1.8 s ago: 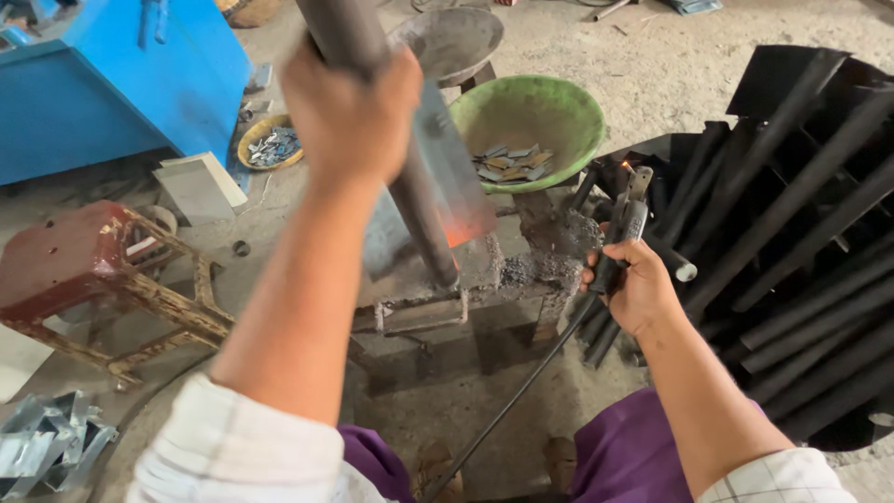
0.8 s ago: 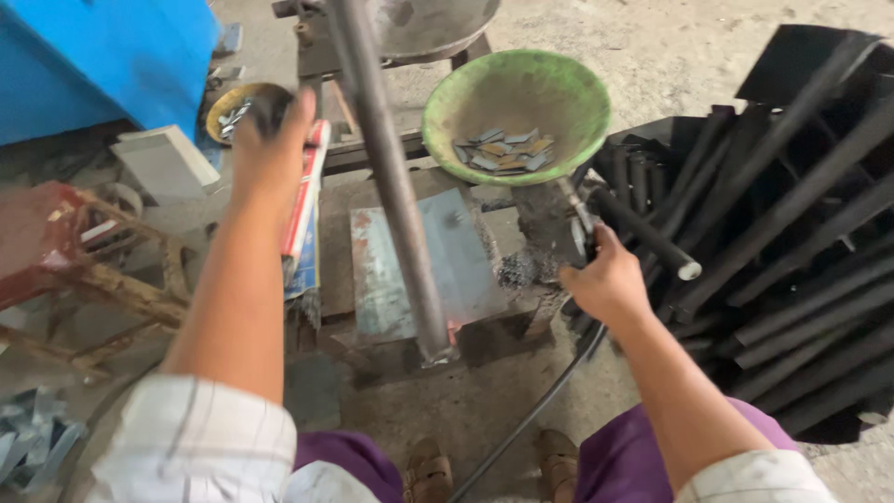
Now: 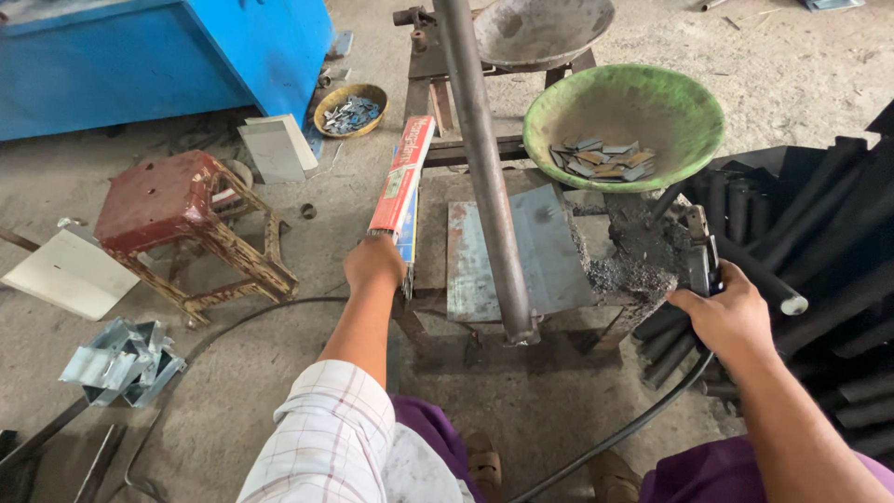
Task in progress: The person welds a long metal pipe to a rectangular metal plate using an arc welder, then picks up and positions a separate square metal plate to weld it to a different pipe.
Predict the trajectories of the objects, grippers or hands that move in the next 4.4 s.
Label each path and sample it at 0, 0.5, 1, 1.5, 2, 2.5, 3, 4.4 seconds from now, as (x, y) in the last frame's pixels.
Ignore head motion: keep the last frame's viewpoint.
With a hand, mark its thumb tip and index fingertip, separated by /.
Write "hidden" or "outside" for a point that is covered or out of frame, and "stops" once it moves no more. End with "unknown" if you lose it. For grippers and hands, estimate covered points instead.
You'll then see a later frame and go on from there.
metal pipe with rectangular plate attached: (486, 175) (486, 175) (486, 175) (486, 175) (486, 175) (486, 175) (486, 175) (527, 284)
welding electrode holder with cable: (700, 257) (694, 259) (737, 252) (686, 324) (647, 349) (646, 346) (758, 296) (787, 323)
thin welding electrode rod: hidden hidden (326, 341) (467, 361) (561, 360) (551, 358) (624, 239) (654, 239)
left hand: (388, 255)/(384, 253) (409, 258)/(396, 256) (296, 391)/(276, 384) (472, 352)/(470, 346) (559, 373)/(567, 347) (556, 383)/(567, 356) (492, 264)/(477, 237) (551, 409)/(538, 400)
right hand: (672, 294)/(712, 266) (667, 289)/(707, 263) (698, 265)/(709, 252) (657, 346)/(674, 312) (637, 377)/(640, 332) (642, 378)/(634, 346) (735, 331)/(735, 299) (731, 384)/(831, 298)

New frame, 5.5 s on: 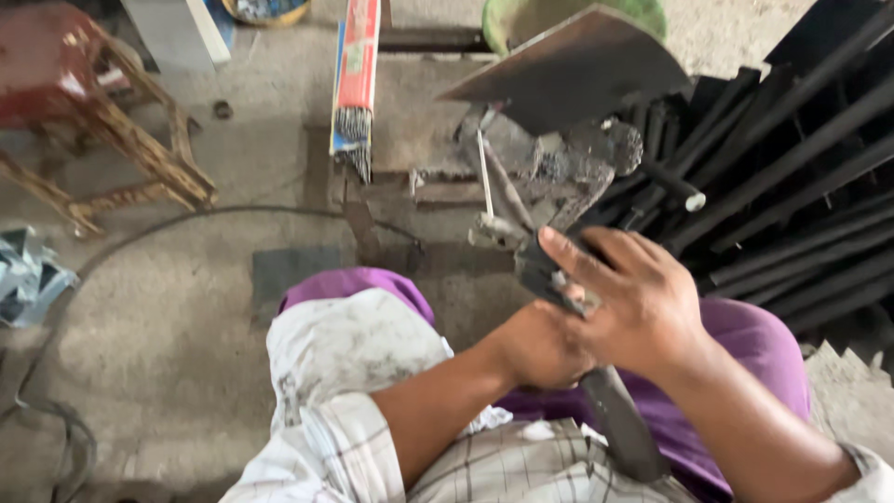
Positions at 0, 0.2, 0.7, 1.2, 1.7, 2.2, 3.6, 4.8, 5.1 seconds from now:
metal pipe with rectangular plate attached: (510, 200) (511, 230) (526, 247) (512, 225) (506, 236) (524, 233) (522, 223) stops
welding electrode holder with cable: (538, 263) (542, 239) (549, 230) (568, 194) (584, 171) (568, 180) (564, 179) (572, 184) (573, 183)
thin welding electrode rod: (485, 175) (481, 160) (486, 153) (492, 147) (489, 135) hidden hidden (487, 151) (492, 151)
left hand: (588, 361)/(597, 354) (599, 353)/(599, 346) (594, 348)/(595, 337) (592, 349)/(594, 343) (543, 323)/(569, 312) (555, 323)/(568, 317) stops
right hand: (546, 308)/(547, 234) (541, 294)/(559, 205) (547, 280)/(553, 197) (549, 252)/(578, 161) (559, 239)/(591, 135) (551, 241)/(573, 143) (549, 247)/(568, 145) (554, 255)/(583, 151) (556, 255)/(586, 153)

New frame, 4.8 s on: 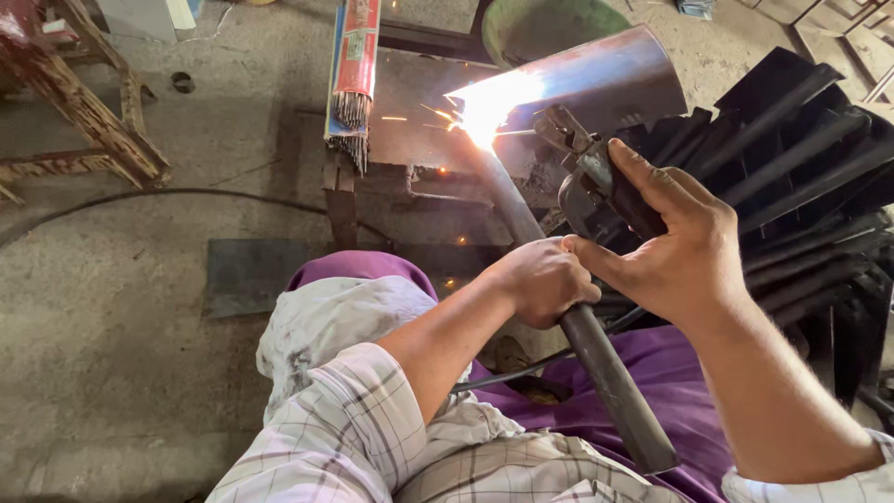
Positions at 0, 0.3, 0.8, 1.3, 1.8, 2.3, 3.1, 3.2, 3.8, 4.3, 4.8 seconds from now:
metal pipe with rectangular plate attached: (514, 210) (516, 213) (517, 218) (512, 216) (387, 109) (433, 66) (454, 90) stops
welding electrode holder with cable: (601, 173) (600, 172) (600, 179) (627, 175) (707, 179) (674, 175) (667, 171) (665, 170) (659, 176) (650, 178) (643, 185)
thin welding electrode rod: (517, 131) (520, 133) (517, 135) (527, 122) (606, 127) (611, 127) (618, 127) (618, 127) (621, 132) (607, 135) (600, 139)
left hand: (558, 310)/(567, 305) (554, 310)/(566, 305) (556, 308)/(565, 307) (556, 309)/(572, 300) (458, 116)/(443, 99) (429, 63)/(427, 30) (419, 55)/(408, 23) (419, 58)/(408, 25) (432, 68)/(426, 38) (433, 57)/(426, 29) (432, 54)/(421, 28)
right hand: (572, 243)/(618, 141) (573, 245)/(618, 144) (572, 245)/(622, 146) (593, 240)/(653, 144) (657, 226)/(733, 157) (638, 219)/(698, 158) (633, 211)/(688, 152) (632, 212)/(688, 152) (625, 217)/(684, 160) (617, 222)/(672, 161) (611, 228)/(663, 166)

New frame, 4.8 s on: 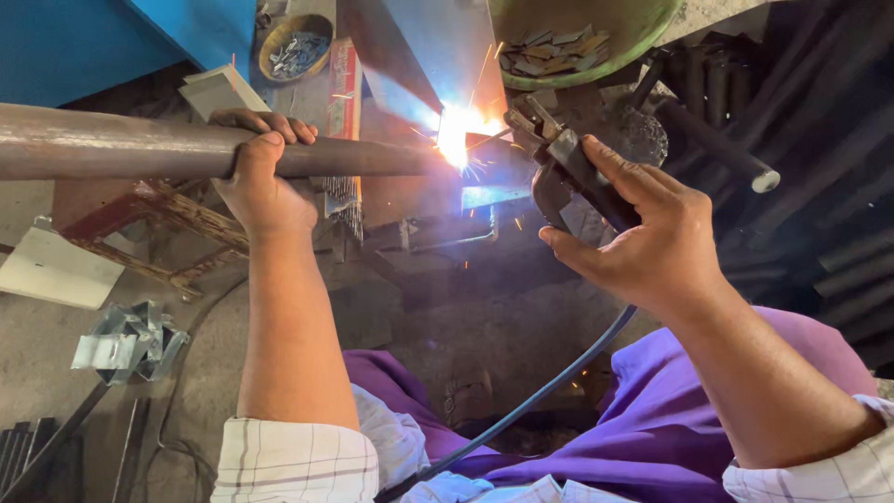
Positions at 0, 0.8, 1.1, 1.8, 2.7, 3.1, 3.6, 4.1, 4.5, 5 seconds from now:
metal pipe with rectangular plate attached: (324, 156) (312, 148) (307, 143) (310, 147) (324, 172) (322, 174) (319, 200) (323, 209) (327, 213) (332, 210)
welding electrode holder with cable: (573, 168) (568, 208) (566, 214) (527, 268) (523, 271) (518, 269) (521, 280) (512, 318) stops
thin welding electrode rod: (490, 138) (499, 166) (484, 162) (470, 205) (470, 206) (472, 230) (463, 187) (458, 217) stops
left hand: (274, 144)/(256, 127) (259, 118)/(245, 118) (252, 108)/(240, 104) (255, 118)/(236, 115) (256, 166)/(238, 160) (255, 168)/(237, 162) (233, 218)/(222, 212) (214, 250)/(213, 245) (213, 259)/(215, 256) (211, 262)/(215, 259)
right hand: (551, 233)/(590, 135) (545, 263)/(584, 176) (544, 272)/(580, 189) (531, 309)/(528, 240) (533, 311)/(527, 247) (530, 311)/(527, 246) (529, 320)/(523, 245) (534, 358)/(500, 278) (528, 354)/(496, 275) (525, 352)/(495, 271)

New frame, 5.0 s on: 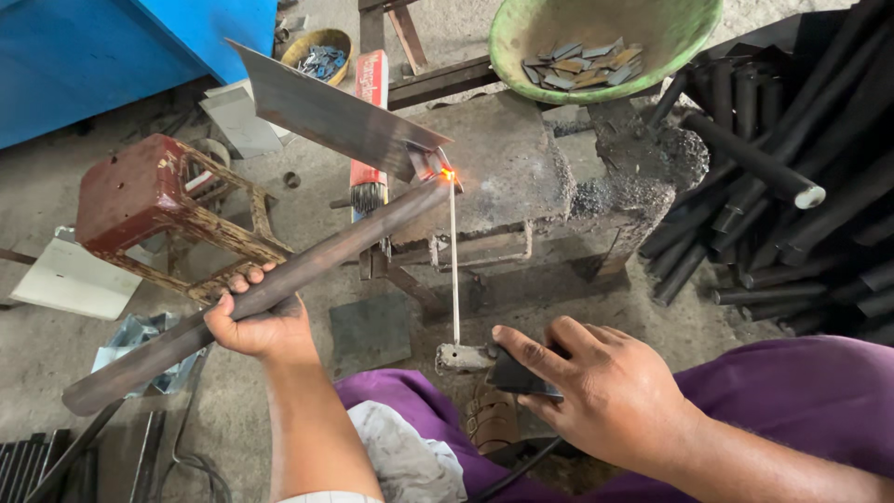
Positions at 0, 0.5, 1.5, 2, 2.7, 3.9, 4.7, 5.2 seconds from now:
metal pipe with rectangular plate attached: (342, 246) (344, 242) (334, 251) (336, 245) (336, 251) (340, 252) (315, 194) (308, 171)
welding electrode holder with cable: (506, 367) (502, 371) (642, 225) (540, 359) (516, 358) (521, 359) (634, 221) (582, 239)
thin welding electrode rod: (454, 263) (446, 266) (542, 164) (470, 244) (461, 265) (463, 261) (521, 147) (495, 171)
left hand: (224, 300)/(229, 296) (226, 298)/(235, 294) (223, 300)/(234, 294) (225, 294)/(237, 294) (229, 300)/(238, 301) (230, 299)/(242, 297) (220, 196)/(205, 197) (230, 150)/(221, 152)
right hand: (522, 408)/(492, 325) (521, 404)/(495, 334) (614, 288)/(627, 244) (548, 384)/(542, 308) (534, 390)/(513, 330) (534, 387)/(515, 328) (588, 282)/(641, 178) (555, 287)/(588, 193)

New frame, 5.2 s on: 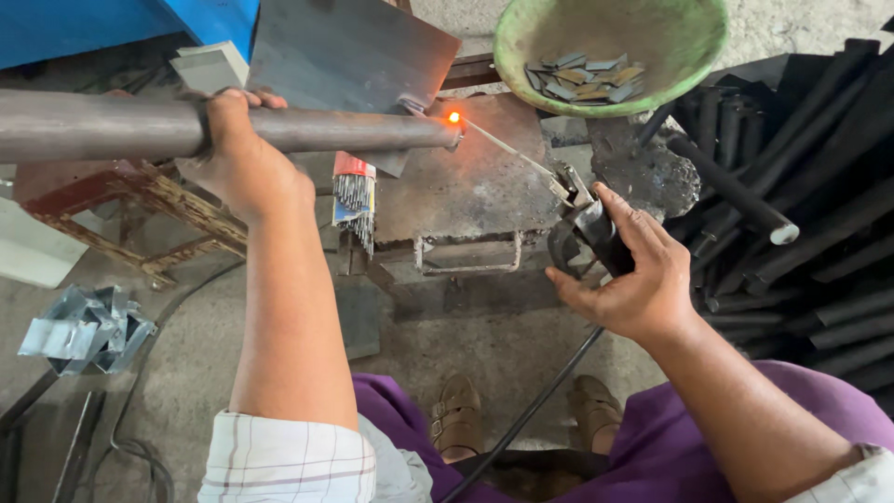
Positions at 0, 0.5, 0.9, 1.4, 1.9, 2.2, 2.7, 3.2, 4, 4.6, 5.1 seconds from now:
welding electrode holder with cable: (590, 226) (573, 236) (554, 262) (602, 245) (569, 253) (568, 262) (566, 258) (574, 257) (566, 255) (569, 255) (573, 258)
thin welding electrode rod: (510, 151) (509, 168) (497, 188) (528, 147) (504, 170) (504, 175) (509, 181) (508, 171) (515, 189) (518, 191) (506, 176)
left hand: (233, 95)/(222, 97) (247, 93)/(241, 101) (247, 94)/(241, 99) (240, 91)/(232, 93) (242, 89)/(235, 91) (247, 90)/(238, 92) (246, 86)/(241, 88) (243, 85)/(227, 85) (248, 90)/(244, 91) (249, 91)/(236, 89) (243, 84)/(225, 82)
right hand: (556, 273)/(602, 181) (546, 276)/(587, 197) (544, 298)/(562, 223) (565, 282)/(612, 213) (549, 291)/(573, 220) (548, 293)/(571, 224) (548, 289)/(569, 222) (550, 290)/(575, 222) (550, 290)/(573, 225) (554, 288)/(577, 223) (549, 294)/(575, 226)

